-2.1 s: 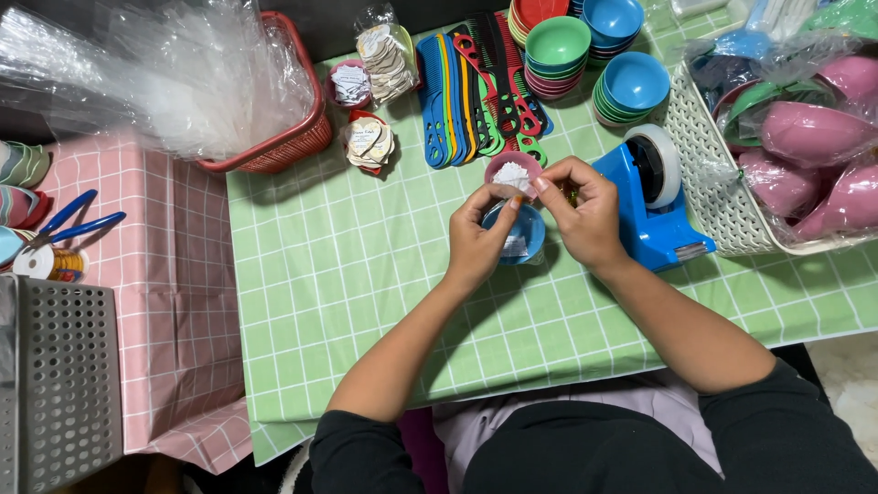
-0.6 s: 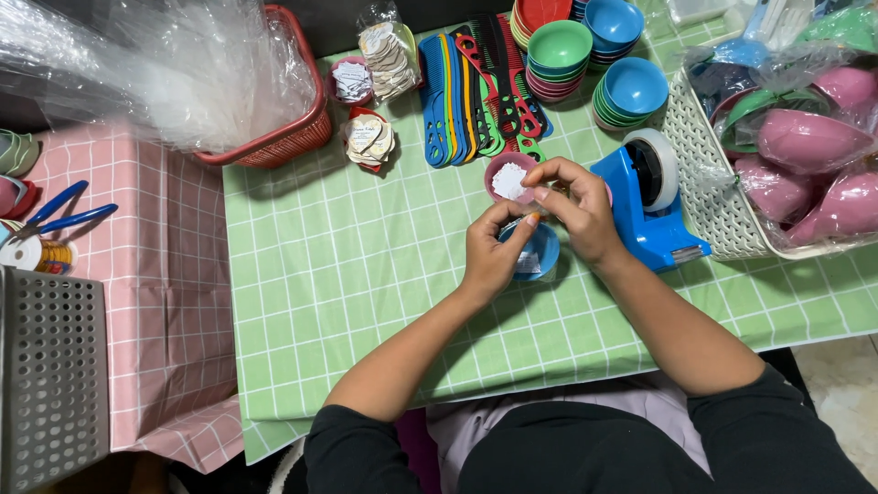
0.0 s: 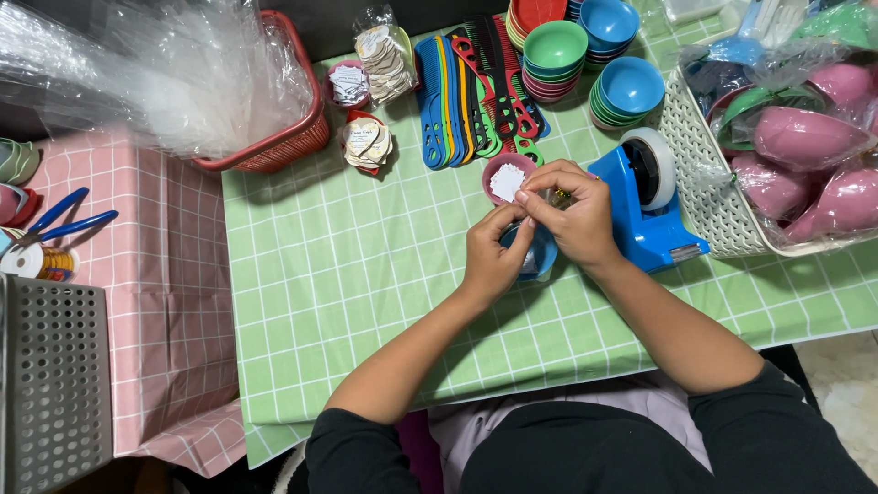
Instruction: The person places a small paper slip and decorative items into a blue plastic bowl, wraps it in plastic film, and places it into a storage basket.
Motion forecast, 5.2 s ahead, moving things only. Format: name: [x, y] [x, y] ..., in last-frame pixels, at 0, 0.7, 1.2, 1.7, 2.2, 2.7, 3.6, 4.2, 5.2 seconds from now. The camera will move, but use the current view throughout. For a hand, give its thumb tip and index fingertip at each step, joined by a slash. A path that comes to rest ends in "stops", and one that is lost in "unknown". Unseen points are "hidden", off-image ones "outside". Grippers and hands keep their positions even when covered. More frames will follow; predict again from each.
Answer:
blue bowl wrapped in clear plastic: [530, 248] [528, 247] [502, 217] [520, 175] [529, 169] [528, 170] [487, 170] [500, 175] [491, 167]
left hand: [531, 216]/[536, 222] [529, 213]/[536, 215] [485, 181]/[498, 182] [479, 193]/[468, 164] [476, 190]/[484, 206] [483, 190]/[490, 207] [459, 190]/[452, 153] [471, 193]/[465, 157] [469, 192]/[456, 154]
right hand: [516, 192]/[522, 195] [528, 174]/[527, 187] [521, 181]/[523, 154] [534, 173]/[540, 146] [543, 172]/[548, 144] [544, 172]/[551, 144] [525, 187]/[527, 200] [542, 173]/[538, 180] [532, 174]/[535, 186]

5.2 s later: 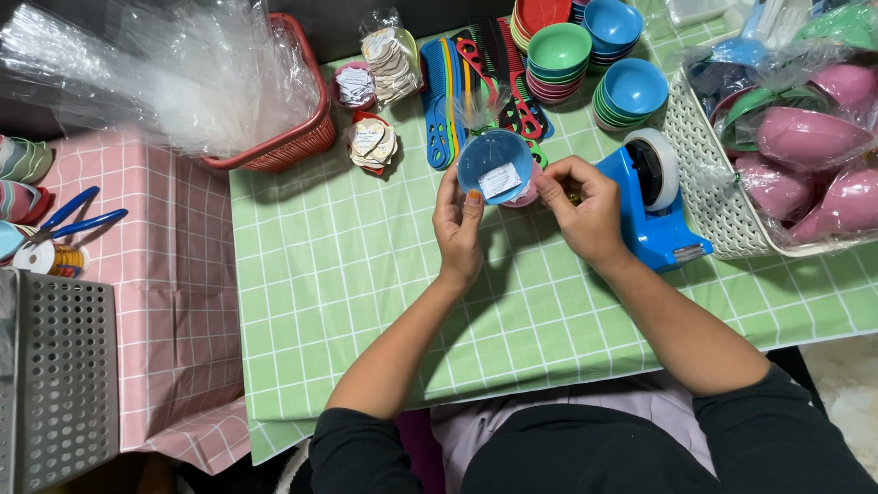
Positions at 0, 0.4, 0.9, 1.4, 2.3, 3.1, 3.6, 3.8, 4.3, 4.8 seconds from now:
blue bowl wrapped in clear plastic: [495, 166] [505, 164] [525, 170] [510, 172] [543, 167] outside outside outside outside outside
pink bowl wrapped in clear plastic: [812, 137] [812, 137] [812, 137] [812, 137] [812, 137] [812, 137] [812, 137] [812, 137] [812, 137] [793, 149]
left hand: [473, 190]/[461, 154] [493, 195]/[492, 169] [481, 207]/[466, 162] [470, 181]/[471, 193] [522, 215]/[518, 210] [514, 204]/[496, 156] [512, 204]/[492, 156] [512, 204]/[493, 156] [513, 205]/[492, 156] [508, 202]/[485, 155]
right hand: [537, 174]/[539, 185] [536, 195]/[529, 164] [569, 163]/[550, 148] [560, 160]/[560, 140] [563, 168]/[569, 136] [872, 102]/outside outside [824, 87]/outside [834, 77]/outside [836, 115]/outside

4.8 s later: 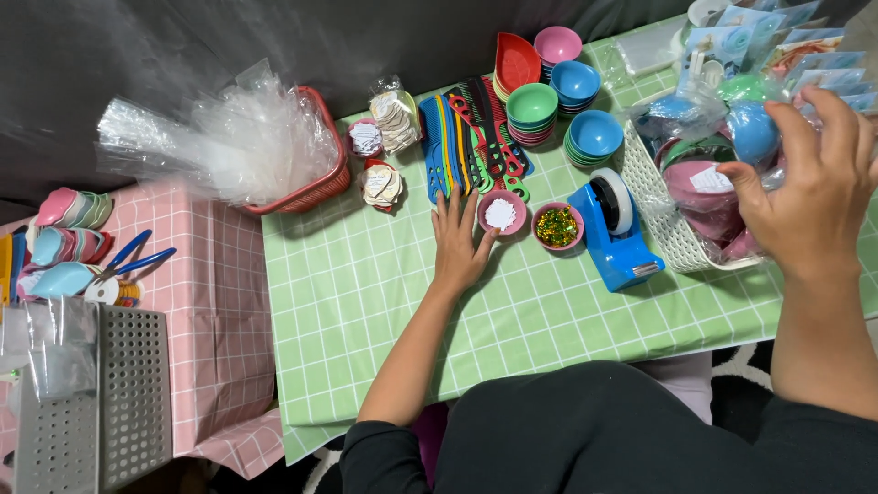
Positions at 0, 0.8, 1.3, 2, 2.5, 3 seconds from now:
pink bowl wrapped in clear plastic: [701, 185] [697, 180] [815, 84] [709, 81] [693, 89] [687, 81]
left hand: [497, 228]/[476, 191] [492, 226]/[471, 191] [498, 230]/[474, 191] [487, 250]/[465, 212] [477, 251]/[454, 215] [474, 251]/[453, 218]
right hand: [722, 162]/[771, 109] [705, 205]/[726, 183] [815, 129]/[818, 118] [742, 56]/[724, 54] [696, 97]/[702, 53] [684, 89]/[682, 48]

